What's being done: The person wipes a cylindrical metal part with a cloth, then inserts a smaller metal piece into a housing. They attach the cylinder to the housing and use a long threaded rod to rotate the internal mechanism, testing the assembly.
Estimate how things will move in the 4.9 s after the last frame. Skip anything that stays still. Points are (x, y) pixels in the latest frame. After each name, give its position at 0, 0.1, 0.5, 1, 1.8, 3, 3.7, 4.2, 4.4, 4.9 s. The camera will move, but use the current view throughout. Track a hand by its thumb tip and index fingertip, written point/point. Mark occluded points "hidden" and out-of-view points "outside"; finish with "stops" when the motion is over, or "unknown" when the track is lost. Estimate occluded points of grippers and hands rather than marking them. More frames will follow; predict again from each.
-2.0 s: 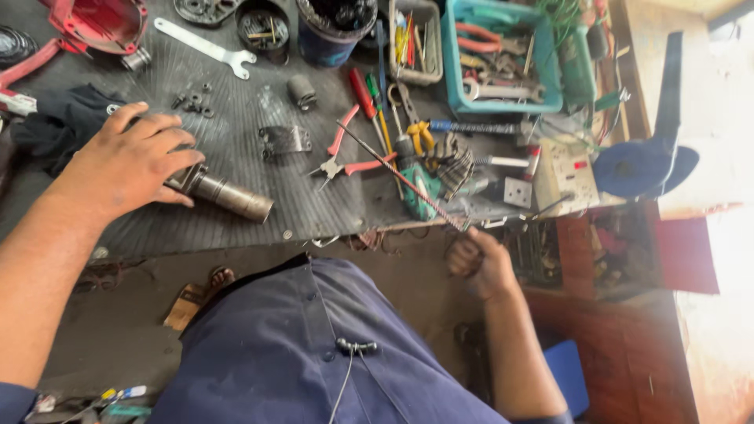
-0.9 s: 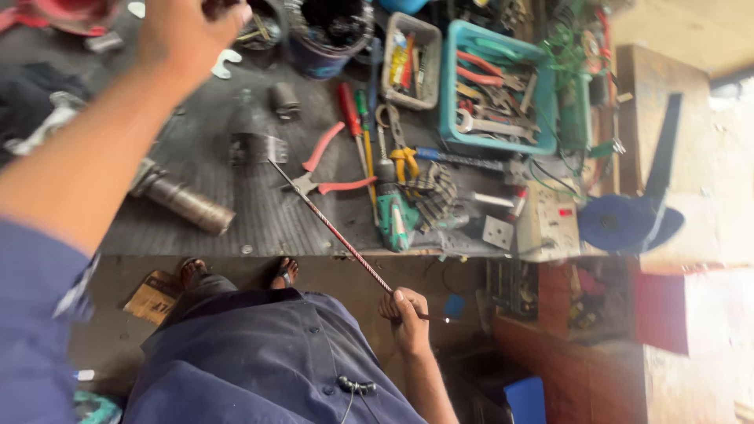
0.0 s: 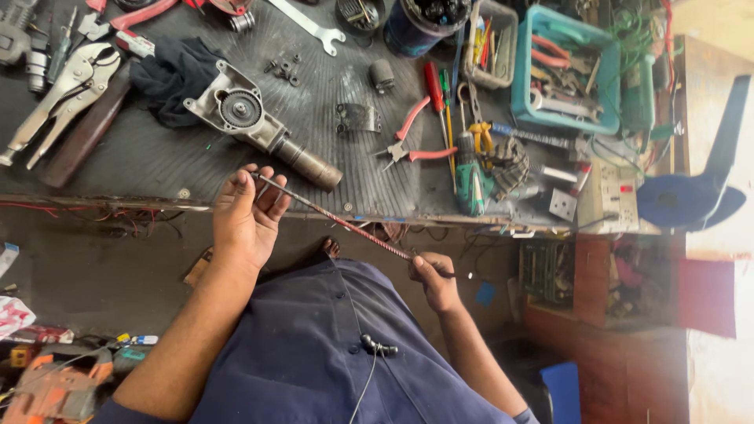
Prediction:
long red T-handle wrench: (344, 223) (343, 228) (343, 248) (364, 223) (355, 216) (350, 213) (353, 214) (350, 216) (355, 216) (359, 213)
left hand: (245, 171)/(251, 167) (243, 175)/(250, 171) (266, 185)/(273, 185) (289, 164)/(290, 168) (284, 162)/(284, 163) (393, 248)/(397, 232) (403, 233)/(412, 233) (393, 231)/(402, 235) (394, 228)/(402, 233) (395, 223)/(398, 226)
right hand: (418, 259)/(422, 278) (414, 266)/(418, 286) (405, 294)/(416, 309) (418, 263)/(431, 274) (410, 267)/(423, 270) (418, 245)/(414, 277) (418, 279)/(432, 267) (430, 267)/(419, 282) (433, 273)/(430, 274) (446, 267)/(442, 265)

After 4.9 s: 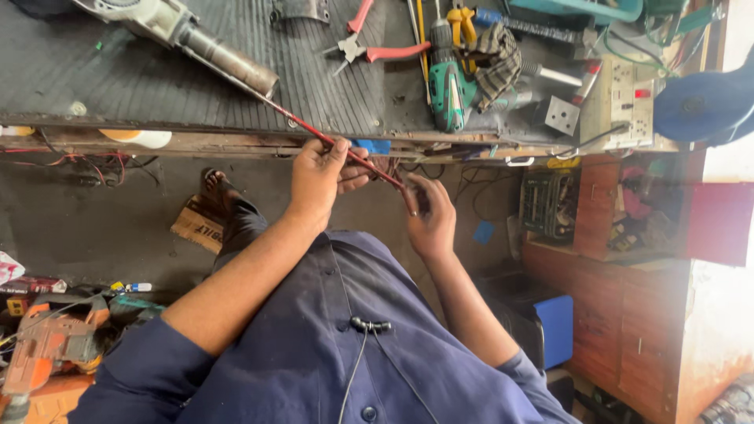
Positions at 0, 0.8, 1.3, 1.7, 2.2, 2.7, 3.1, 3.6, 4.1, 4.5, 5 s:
left hand: (345, 132)/(351, 138) (333, 129)/(343, 137) (329, 126)/(340, 135) (327, 127)/(337, 135) (325, 124)/(334, 134) (322, 122)/(330, 129) (320, 121)/(329, 129) (317, 115)/(325, 123) (314, 111)/(322, 121) (312, 110)/(320, 120) (308, 110)/(318, 121)
right hand: (414, 188)/(412, 187) (410, 177)/(401, 192) (404, 191)/(401, 190) (403, 180)/(398, 201) (399, 183)/(401, 191) (404, 180)/(402, 188) (400, 193)/(405, 191) (403, 178)/(396, 192) (401, 174)/(396, 190) (401, 176)/(395, 184) (399, 174)/(387, 189)

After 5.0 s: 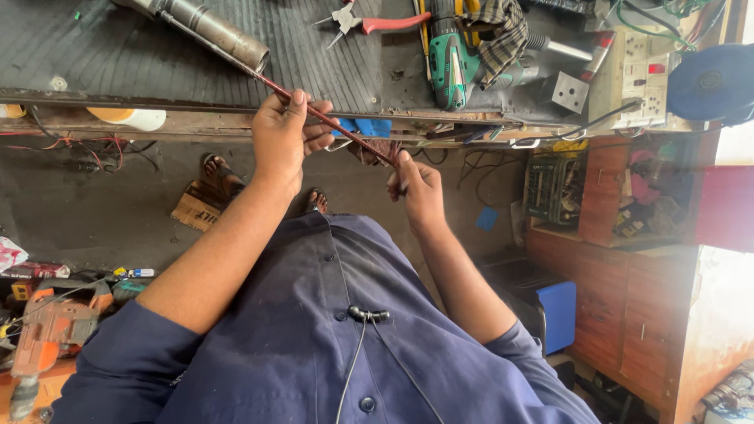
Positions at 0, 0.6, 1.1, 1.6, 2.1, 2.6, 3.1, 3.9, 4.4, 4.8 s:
left hand: (301, 83)/(312, 96) (298, 80)/(306, 92) (294, 77)/(305, 90) (288, 74)/(298, 87) (283, 73)/(295, 86) (308, 98)/(322, 92) (330, 111)/(339, 105) (316, 100)/(330, 105) (316, 99)/(330, 105) (310, 95)/(323, 104)
right hand: (398, 154)/(386, 170) (399, 177)/(409, 163) (399, 173)/(403, 161) (400, 158)/(395, 165) (402, 153)/(400, 174) (391, 160)/(387, 165) (397, 175)/(405, 167) (402, 169)/(412, 159) (392, 172)/(416, 152) (396, 160)/(386, 176)

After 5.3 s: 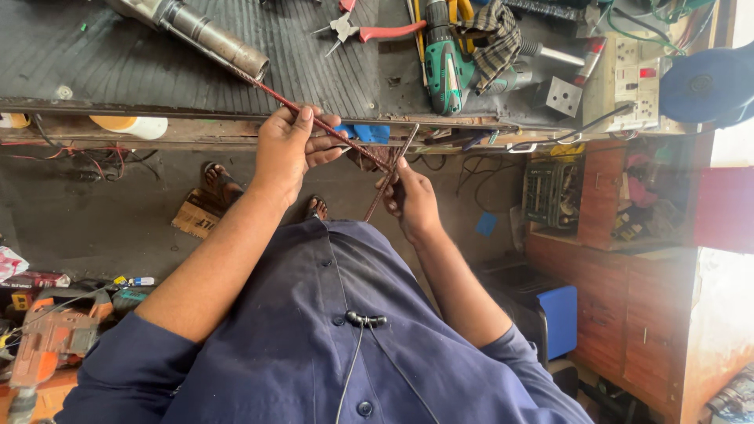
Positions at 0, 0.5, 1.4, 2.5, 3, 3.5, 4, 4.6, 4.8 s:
long red T-handle wrench: (283, 100) (283, 99) (285, 103) (301, 135) (301, 125) (289, 113) (300, 127) (284, 122) (283, 112)
metal gear housing with cylinder: (153, 9) (153, 9) (153, 9) outside outside outside outside outside outside
left hand: (309, 100)/(322, 106) (308, 97)/(323, 104) (152, 38)/(146, 40) outside outside outside outside outside outside
right hand: (402, 163)/(389, 185) (381, 183)/(403, 147) (372, 182)/(385, 155) (396, 170)/(373, 198) (395, 170)/(395, 157) (386, 154)/(391, 140) (401, 171)/(382, 201) (374, 178)/(392, 160) (368, 153)/(386, 150)

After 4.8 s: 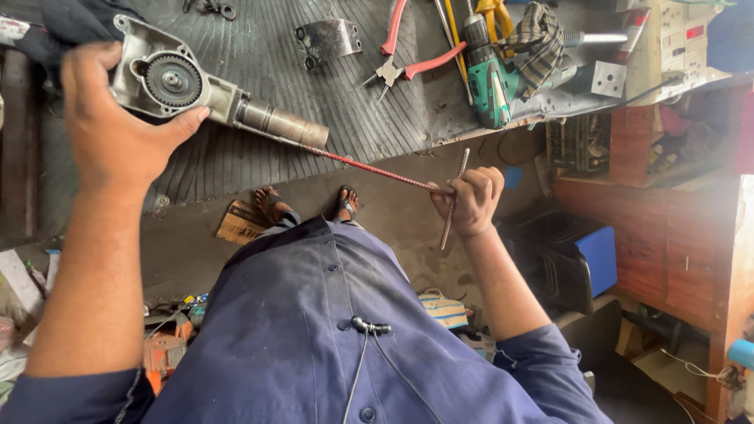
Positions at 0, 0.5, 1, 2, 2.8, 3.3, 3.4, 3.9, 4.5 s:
long red T-handle wrench: (348, 160) (345, 163) (340, 171) (341, 174) (338, 168) (338, 167) (341, 166) (370, 176) (412, 163)
metal gear housing with cylinder: (216, 99) (217, 97) (220, 96) (217, 94) (218, 97) (220, 96) (218, 93) (216, 99) (209, 121)
left hand: (209, 105)/(121, 49) (185, 103)/(118, 12) (191, 84)/(158, 48) (198, 79)/(157, 35) (199, 87)/(166, 46) (200, 79)/(165, 43) (199, 76)/(162, 38) (208, 134)/(170, 17) (201, 109)/(193, 71)
right hand: (432, 182)/(453, 181) (421, 193)/(432, 185) (416, 209)/(432, 210) (429, 188)/(410, 203) (410, 207)/(417, 200) (427, 203)/(423, 214) (432, 195)/(425, 210) (451, 214)/(450, 217) (465, 243)/(447, 250)

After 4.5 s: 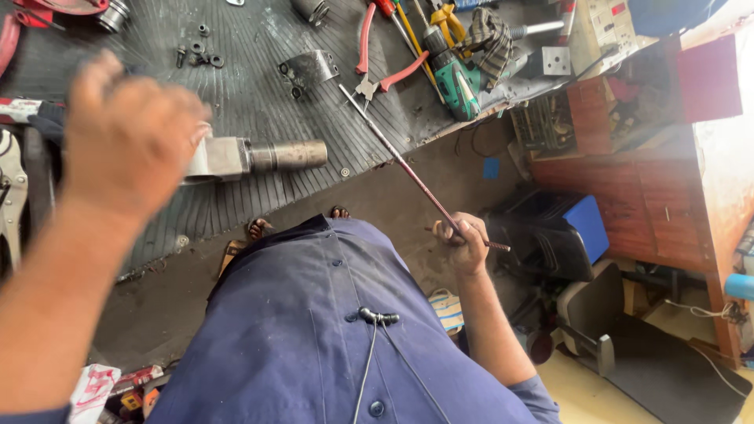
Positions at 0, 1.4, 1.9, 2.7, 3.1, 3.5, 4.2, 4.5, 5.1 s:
long red T-handle wrench: (403, 164) (392, 148) (418, 153) (360, 174) (308, 206) (313, 206) (372, 198) (365, 194) (363, 194)
metal gear housing with cylinder: (219, 157) (238, 143) stops
right hand: (465, 225)/(450, 236) (458, 197)/(450, 204) (477, 188)/(473, 198) (438, 202)/(431, 208) (393, 217)/(396, 222) (404, 212)/(406, 220) (435, 218)/(437, 217) stops

